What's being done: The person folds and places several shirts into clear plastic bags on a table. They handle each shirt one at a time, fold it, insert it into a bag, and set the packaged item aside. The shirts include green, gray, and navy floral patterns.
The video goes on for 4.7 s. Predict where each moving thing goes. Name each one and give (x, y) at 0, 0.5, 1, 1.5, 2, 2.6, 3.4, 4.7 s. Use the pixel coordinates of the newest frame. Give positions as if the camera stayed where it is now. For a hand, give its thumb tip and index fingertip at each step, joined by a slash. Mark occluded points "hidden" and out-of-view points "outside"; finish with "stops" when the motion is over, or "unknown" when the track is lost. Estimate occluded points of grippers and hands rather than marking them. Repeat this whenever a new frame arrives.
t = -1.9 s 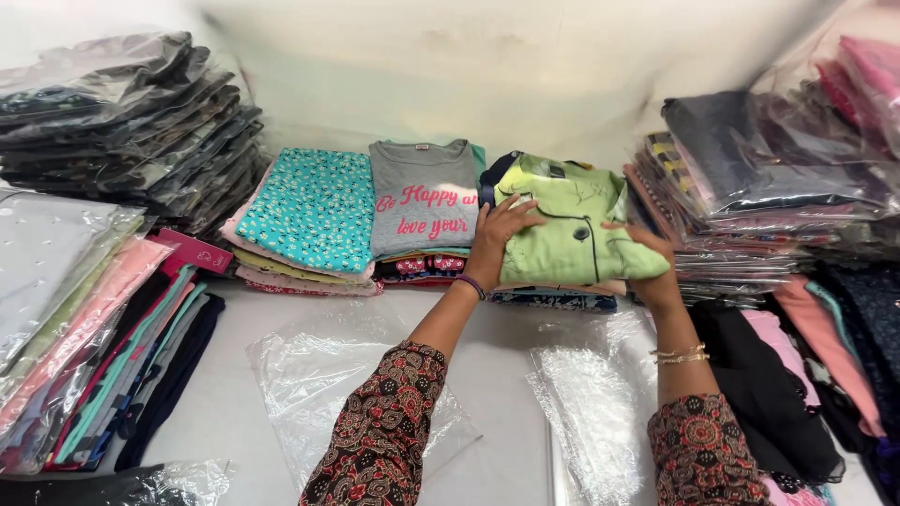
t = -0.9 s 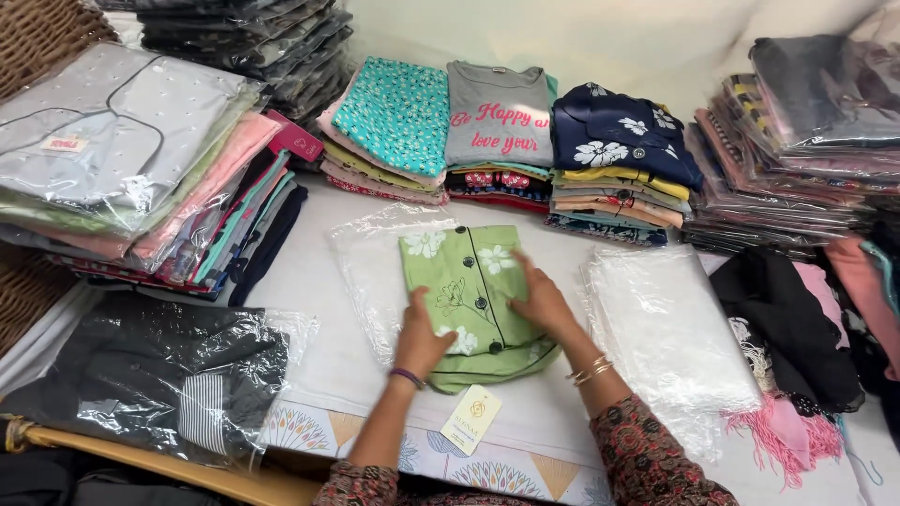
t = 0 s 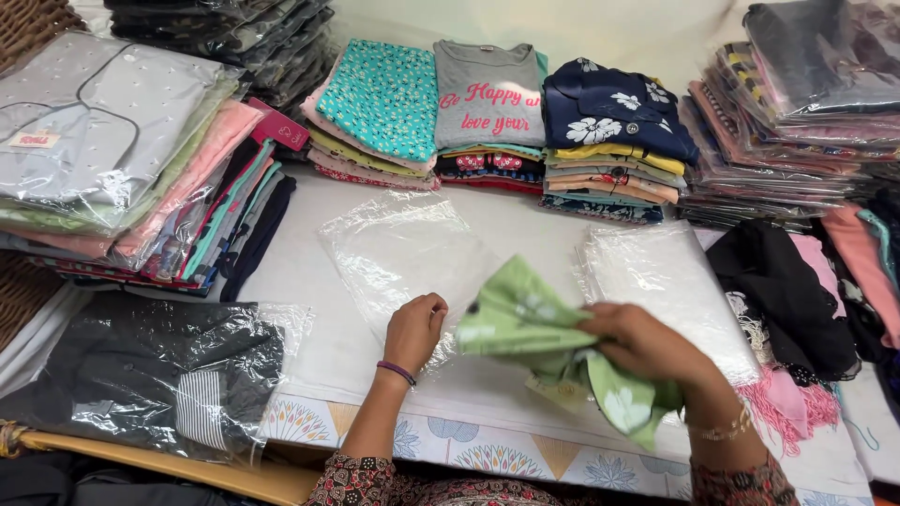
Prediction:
green floral shirt: (570, 351) (543, 350) (500, 325) (463, 299) (465, 303) (460, 281) (420, 262) (434, 261)
clear plastic bag: (401, 274) (408, 270) (435, 275) (438, 285) (437, 286) (450, 283) (426, 266) (437, 264)
left hand: (443, 312)/(444, 309) (471, 312)/(472, 306) (530, 324)/(532, 319) (522, 332)/(522, 321) (446, 282)/(440, 262) (372, 247)/(368, 230) (491, 304)/(483, 280) (466, 313)/(478, 301)
right hand: (590, 346)/(565, 333) (561, 355)/(538, 340) (532, 345)/(522, 336) (495, 307)/(484, 276) (503, 327)/(487, 297) (446, 345)/(425, 310) (448, 298)/(437, 261) (509, 339)/(499, 310)

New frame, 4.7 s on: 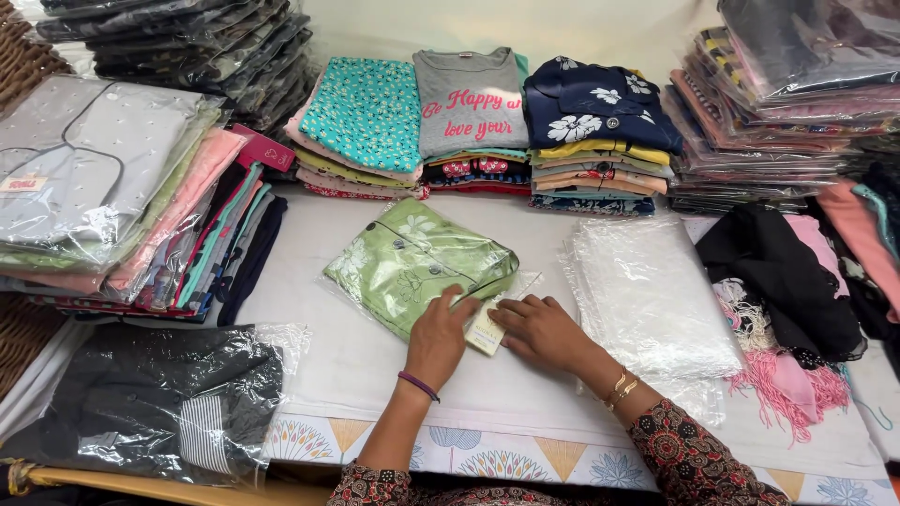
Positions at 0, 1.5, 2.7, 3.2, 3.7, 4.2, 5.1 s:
green floral shirt: (422, 270) (428, 276) (426, 278) (422, 295) (422, 291) (429, 294) (453, 296)
clear plastic bag: (426, 273) (428, 276) (426, 278) (422, 295) (422, 291) (429, 294) (453, 296)
left hand: (457, 320)/(468, 306) (483, 365)/(481, 358) (461, 371)/(470, 359) (436, 397)/(431, 399) (449, 383)/(452, 358) (474, 331)/(478, 315) (376, 272)/(377, 258)
right hand: (503, 342)/(491, 314) (518, 297)/(517, 297) (530, 327)/(515, 274) (528, 310)/(520, 310) (514, 302)/(523, 304) (521, 314)/(514, 295) (499, 226)/(506, 203)

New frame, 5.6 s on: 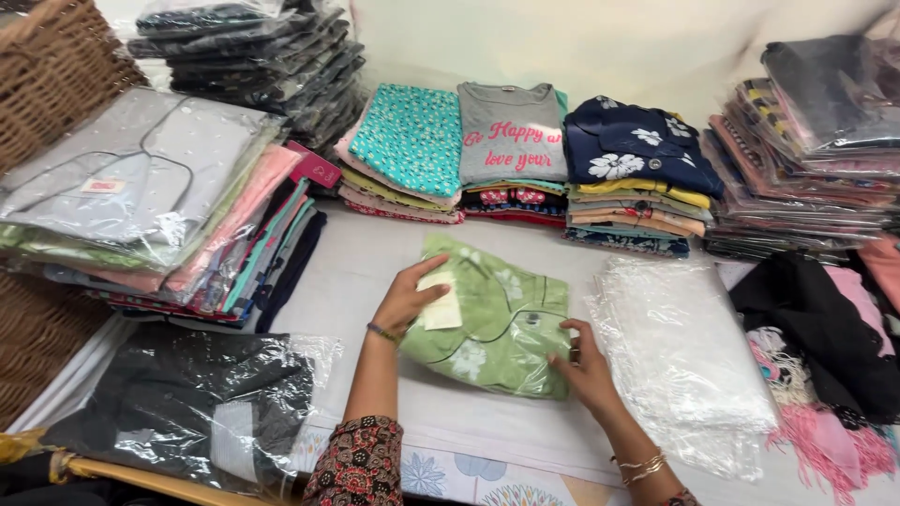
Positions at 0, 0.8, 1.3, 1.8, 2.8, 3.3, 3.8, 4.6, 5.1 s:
green floral shirt: (489, 318) (153, 170) (129, 182) (155, 172) stops
clear plastic bag: (489, 318) (153, 170) (129, 182) (155, 172) stops
clear plastic bag: hidden hidden hidden hidden (806, 334) (641, 265) (473, 285) (420, 292) (422, 311)
left hand: (447, 288)/(445, 255) (80, 199)/(7, 187) (34, 211)/outside (34, 215)/(33, 238) (671, 390)/(665, 332) (497, 270)/(514, 246) (402, 262)/(393, 279) (531, 381)/(536, 362) (571, 203)/(568, 170)
right hand: (548, 354)/(561, 323) (270, 205)/(281, 145) (235, 199)/(243, 132) (444, 196)/(447, 164) outside (753, 269)/(716, 246) (622, 258)/(619, 244) (490, 311)/(477, 286) (714, 191)/(717, 169)

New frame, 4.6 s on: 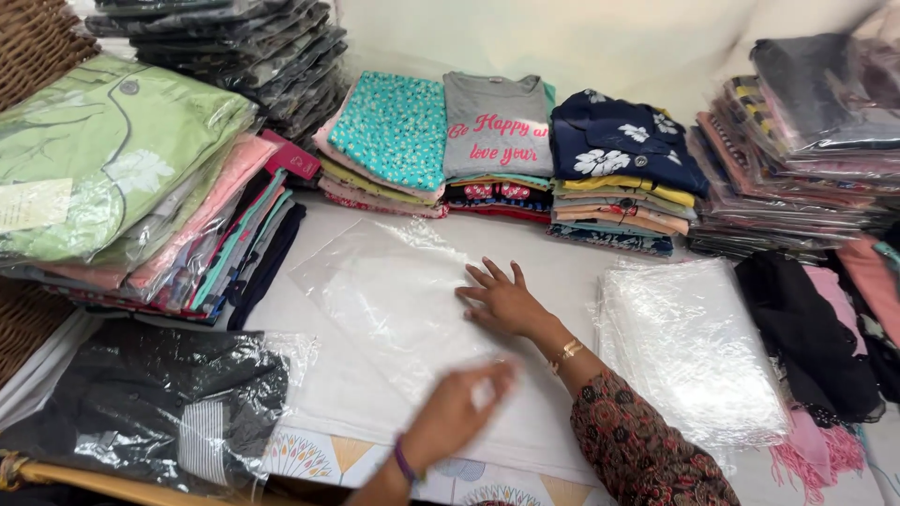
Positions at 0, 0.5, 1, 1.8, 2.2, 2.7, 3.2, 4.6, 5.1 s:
navy floral shirt: (623, 141) (623, 141) (642, 128) (661, 168) (549, 278) (496, 296) (548, 295) (586, 344) (551, 375)
clear plastic bag: (401, 295) (403, 315) (403, 315) (403, 315) (403, 315) (403, 315) (394, 291) (376, 300) (401, 298)
left hand: (510, 389)/(516, 370) (555, 208)/(553, 174) (589, 163)/(589, 143) (596, 163)/(600, 134) (497, 265)/(498, 253) (490, 334)/(473, 288) (463, 358)/(456, 348) (457, 341)/(459, 326) (468, 314)/(467, 317)
right hand: (472, 314)/(459, 289) (696, 198)/(700, 176) (696, 139)/(708, 121) (724, 169)/(730, 148) (604, 201)/(590, 205) (491, 293)/(500, 279) (576, 300)/(561, 284) (618, 352)/(594, 335) (579, 381)/(557, 371)

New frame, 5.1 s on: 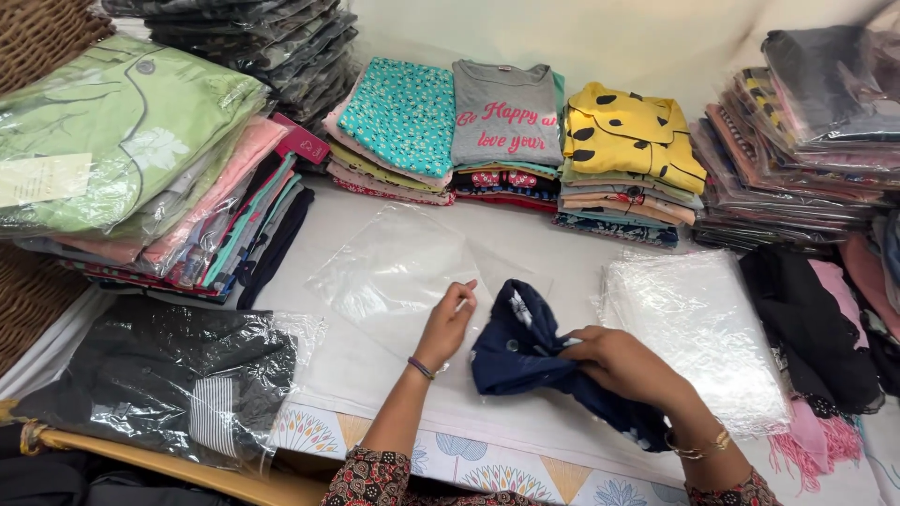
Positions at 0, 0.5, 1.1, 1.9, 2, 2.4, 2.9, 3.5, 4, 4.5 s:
navy floral shirt: (555, 358) (516, 327) (505, 294) (511, 303) (511, 304) (508, 306) (512, 301) (490, 281) (482, 281) (475, 276)
clear plastic bag: (408, 281) (459, 286) (492, 289) (507, 302) (507, 307) (505, 307) (508, 304) (493, 298) (489, 299) (481, 292)
left hand: (474, 299)/(473, 302) (539, 310)/(537, 307) (564, 353)/(566, 343) (410, 256)/(396, 244) (411, 261)/(398, 247) (407, 262)/(409, 250) (406, 263)/(414, 250) (556, 348)/(548, 293) (563, 353)/(558, 315) (581, 374)/(567, 316)
right hand: (582, 366)/(561, 355) (552, 351)/(539, 336) (544, 310)/(541, 281) (480, 311)/(478, 289) (481, 324)/(467, 297) (467, 332)/(453, 327) (503, 369)/(488, 337) (505, 369)/(499, 329) (495, 349)/(474, 317) (468, 333)/(455, 301)

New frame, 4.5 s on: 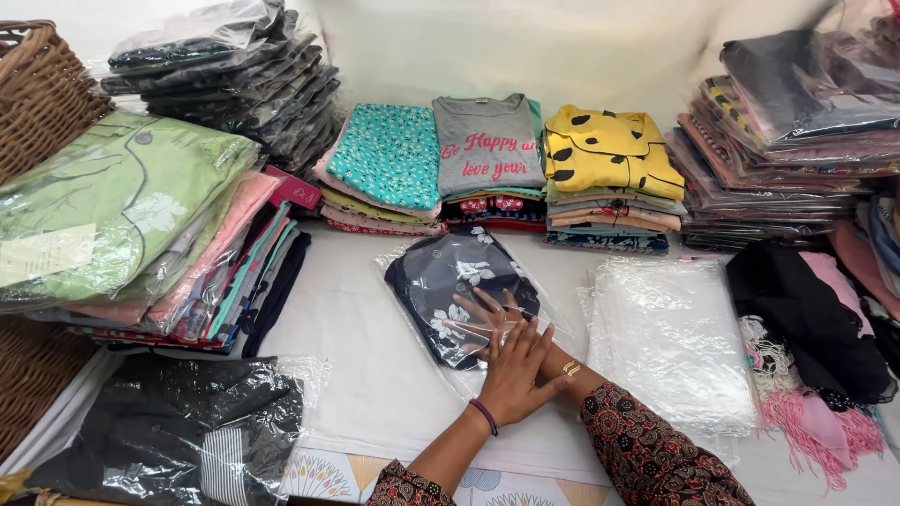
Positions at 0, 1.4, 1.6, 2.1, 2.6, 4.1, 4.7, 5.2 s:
navy floral shirt: (461, 295) (458, 297) (463, 298) (465, 299) (467, 298) (473, 305) (467, 309) (490, 285)
clear plastic bag: (467, 309) (464, 312) (463, 301) (465, 299) (467, 301) (473, 305) (467, 309) (490, 285)
left hand: (571, 379)/(553, 324) (445, 393)/(450, 369) (449, 384)/(441, 359) (454, 392)/(444, 362) (454, 387)/(443, 380) (451, 375)/(441, 362) (442, 377)/(433, 357) (410, 282)/(409, 274)
right hand: (461, 351)/(445, 321) (559, 325)/(550, 322) (560, 316)/(558, 320) (564, 332)/(563, 328) (562, 311)/(553, 312) (568, 310)/(570, 301) (557, 345)/(546, 333) (585, 247)/(578, 235)

